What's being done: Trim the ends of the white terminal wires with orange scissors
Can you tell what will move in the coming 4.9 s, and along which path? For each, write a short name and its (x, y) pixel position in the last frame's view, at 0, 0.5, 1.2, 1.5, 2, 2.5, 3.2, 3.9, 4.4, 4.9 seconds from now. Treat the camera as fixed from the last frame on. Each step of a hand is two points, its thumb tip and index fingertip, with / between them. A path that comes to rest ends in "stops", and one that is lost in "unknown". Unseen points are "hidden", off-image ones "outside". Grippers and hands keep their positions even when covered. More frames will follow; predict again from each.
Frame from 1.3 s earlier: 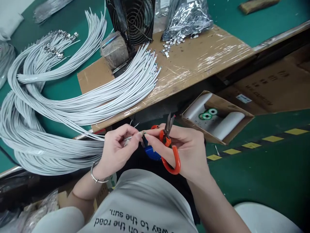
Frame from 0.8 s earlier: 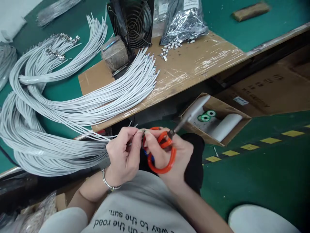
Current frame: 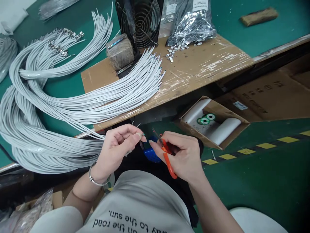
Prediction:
orange-handled scissors: (165, 150) (159, 153) (159, 155) (176, 139) (161, 147) (156, 151) (155, 151) (153, 149) (152, 150) (152, 150)
white terminal wire: (139, 135) (139, 139) (139, 144) (144, 143) (137, 134) (136, 136) stops
left hand: (143, 132)/(143, 139) (143, 136)/(142, 144) (145, 140)/(143, 147) (146, 144)/(145, 150) (140, 131)/(141, 137) (140, 134)/(140, 141) (141, 135)/(141, 143) (138, 131)/(137, 141) stops
right hand: (149, 141)/(170, 157) (150, 146)/(171, 158) (153, 149)/(170, 162) (165, 125)/(181, 147) (148, 137)/(168, 152) (152, 143)/(167, 156) (149, 142)/(161, 159) (146, 141)/(160, 155) (147, 144)/(161, 158) (148, 143)/(160, 158)

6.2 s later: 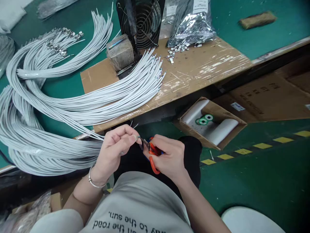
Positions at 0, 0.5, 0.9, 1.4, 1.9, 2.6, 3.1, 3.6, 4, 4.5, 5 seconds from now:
orange-handled scissors: (152, 151) (153, 151) (153, 151) (150, 151) (152, 159) (152, 153) (152, 153) (210, 149) (189, 137) (198, 138) (196, 142)
white terminal wire: (136, 137) (136, 140) (136, 138) (138, 138) (141, 137) (137, 135) (139, 135) (127, 134) (139, 134) (103, 123) hidden
left hand: (138, 134)/(138, 142) (138, 136)/(138, 145) (139, 136)/(138, 144) (140, 135)/(140, 144) (140, 134)/(140, 142) (138, 132)/(140, 138) (139, 133)/(140, 139) (129, 128)/(130, 133) (140, 134)/(142, 134) (112, 131)/(109, 120) (129, 147)/(129, 147)
right hand: (149, 144)/(162, 158) (151, 144)/(162, 158) (151, 145)/(162, 158) (149, 141)/(157, 158) (151, 135)/(155, 155) (147, 146)/(159, 159) (149, 146)/(163, 160) (183, 130)/(188, 151) (182, 130)/(183, 143) (186, 130)/(189, 144) (182, 132)/(185, 146)

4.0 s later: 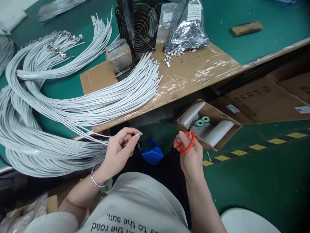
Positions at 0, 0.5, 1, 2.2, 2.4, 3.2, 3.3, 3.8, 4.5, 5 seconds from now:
orange-handled scissors: (186, 138) (194, 139) (193, 143) (218, 151) (190, 160) (170, 162) (169, 162) (168, 161) (182, 160) (173, 166)
white terminal wire: (137, 135) (102, 124) hidden hidden hidden hidden hidden hidden hidden hidden
white terminal wire: hidden hidden (145, 153) (159, 154) (156, 148) (152, 150) (152, 150) (152, 151) (156, 149) (157, 150)
left hand: (139, 135)/(141, 135) (111, 132)/(108, 121) (128, 148)/(127, 147) (165, 152)/(162, 165) (158, 145)/(162, 152) (154, 146)/(156, 157) (153, 146)/(156, 157) (154, 147)/(158, 158) (159, 148)/(160, 157) (161, 153)/(158, 154)
right hand: (179, 131)/(180, 144) (183, 131)/(186, 145) (180, 134)/(183, 147) (191, 134)/(195, 160) (167, 149)/(178, 164) (162, 154)/(181, 172) (162, 154)/(182, 172) (163, 153)/(179, 171) (164, 145)/(175, 163) (167, 156)/(180, 174)

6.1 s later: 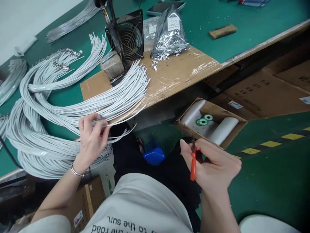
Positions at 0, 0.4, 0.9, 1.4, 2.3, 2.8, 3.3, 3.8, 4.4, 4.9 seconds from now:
orange-handled scissors: (193, 158) (184, 155) (166, 144) (158, 150) (152, 154) (161, 149) (171, 147) (159, 146) (159, 146) (172, 140)
white terminal wire: hidden (138, 156) (132, 135) (131, 135) (131, 137) (130, 137) (133, 136) (136, 145) (142, 145) (139, 136)
left hand: (106, 126)/(107, 125) (141, 161)/(142, 161) (141, 138)/(135, 142) (136, 134)/(137, 140) (136, 137)/(136, 143) (136, 136)/(137, 143) (139, 137)/(141, 138) (147, 146)/(139, 149) (145, 145)/(147, 150) (138, 137)/(142, 140)
right hand: (182, 142)/(196, 163) (169, 139)/(180, 159) (150, 140)/(149, 145) (140, 142)/(156, 154) (148, 146)/(162, 159) (150, 136)/(170, 155) (154, 136)/(162, 151) (137, 140)/(139, 142) (139, 140)/(154, 156) (156, 131)/(163, 147)

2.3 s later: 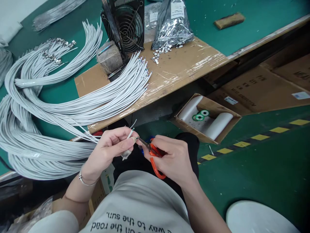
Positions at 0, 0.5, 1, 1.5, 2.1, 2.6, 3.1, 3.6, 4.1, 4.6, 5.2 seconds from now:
orange-handled scissors: (154, 153) (163, 148) (174, 146) (163, 146) (162, 146) (175, 140) (155, 149) (154, 151) (160, 149) (154, 152) (154, 152)
white terminal wire: (133, 137) (131, 137) (134, 136) (138, 145) (144, 144) (140, 135) (132, 134) (132, 138) stops
left hand: (138, 137)/(137, 143) (138, 136)/(139, 144) (141, 137)/(143, 138) (150, 146)/(141, 150) (147, 144)/(149, 150) (140, 136)/(144, 139) (136, 132)/(138, 141) (133, 136)/(139, 141) (135, 134)/(137, 141) (138, 136)/(136, 138) (138, 136)/(137, 138)
right hand: (149, 145)/(165, 159) (152, 135)/(173, 154) (156, 135)/(164, 150) (139, 140)/(141, 143) (141, 140)/(156, 156) (159, 130)/(166, 147) (149, 142)/(162, 157) (147, 145)/(165, 157) (152, 139)/(169, 155) (150, 144)/(165, 157) (150, 144)/(165, 159)

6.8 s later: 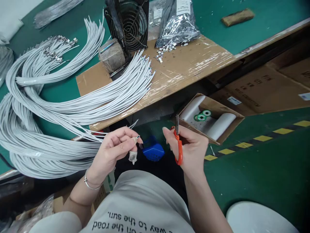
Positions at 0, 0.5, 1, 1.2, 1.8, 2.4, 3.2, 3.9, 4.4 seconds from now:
orange-handled scissors: (178, 139) (181, 147) (178, 152) (178, 150) (224, 139) (219, 140) (187, 140) (180, 134) (172, 138)
white terminal wire: (136, 138) (143, 144) (151, 144) (151, 146) (120, 121) hidden hidden hidden hidden
small bunch of white wires: hidden hidden hidden hidden hidden (141, 126) (138, 128) (142, 135) (140, 137)
left hand: (140, 136)/(139, 141) (149, 145)/(145, 148) (146, 145)/(152, 148) (147, 147)/(153, 150) (119, 127)/(114, 115) (138, 134)/(133, 130) (144, 134)/(139, 138) (145, 140)/(141, 146) (146, 139)/(142, 147)
right hand: (158, 128)/(169, 147) (158, 136)/(152, 143) (155, 140)/(152, 145) (158, 138)/(161, 149) (196, 124)/(202, 147) (192, 125)/(197, 148) (164, 131)/(167, 144) (152, 129)/(155, 129) (143, 138)/(152, 143)

